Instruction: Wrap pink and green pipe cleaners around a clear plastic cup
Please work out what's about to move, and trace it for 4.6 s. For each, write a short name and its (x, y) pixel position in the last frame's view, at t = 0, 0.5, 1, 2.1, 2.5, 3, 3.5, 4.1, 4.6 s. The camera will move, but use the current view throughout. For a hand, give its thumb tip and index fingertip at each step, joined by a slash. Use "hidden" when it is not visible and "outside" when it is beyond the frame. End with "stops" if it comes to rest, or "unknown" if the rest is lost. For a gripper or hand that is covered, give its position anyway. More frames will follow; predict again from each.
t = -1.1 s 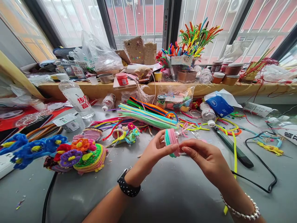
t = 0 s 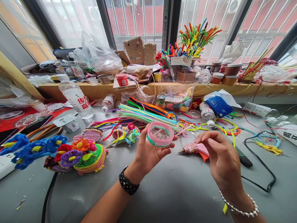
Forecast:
clear plastic cup wrapped in pink and green pipe cleaners: (160, 134) (151, 137) (166, 141) (181, 134) (183, 142) (180, 142) (175, 142) (174, 140) (173, 137)
left hand: (151, 125)/(170, 131) (158, 132)/(170, 134) (153, 132)/(176, 131) (167, 136)/(167, 130) (163, 133)/(161, 131) (175, 139)/(173, 131) (184, 149)/(175, 133) (182, 155)/(168, 125) (151, 124)/(151, 125)
right hand: (208, 139)/(203, 142) (193, 143)/(192, 148) (185, 144)/(180, 143) (195, 137)/(190, 142) (195, 140)/(191, 145) (194, 142)/(191, 146) (191, 144)/(188, 148) (185, 144)/(181, 148) (186, 146)/(181, 148)

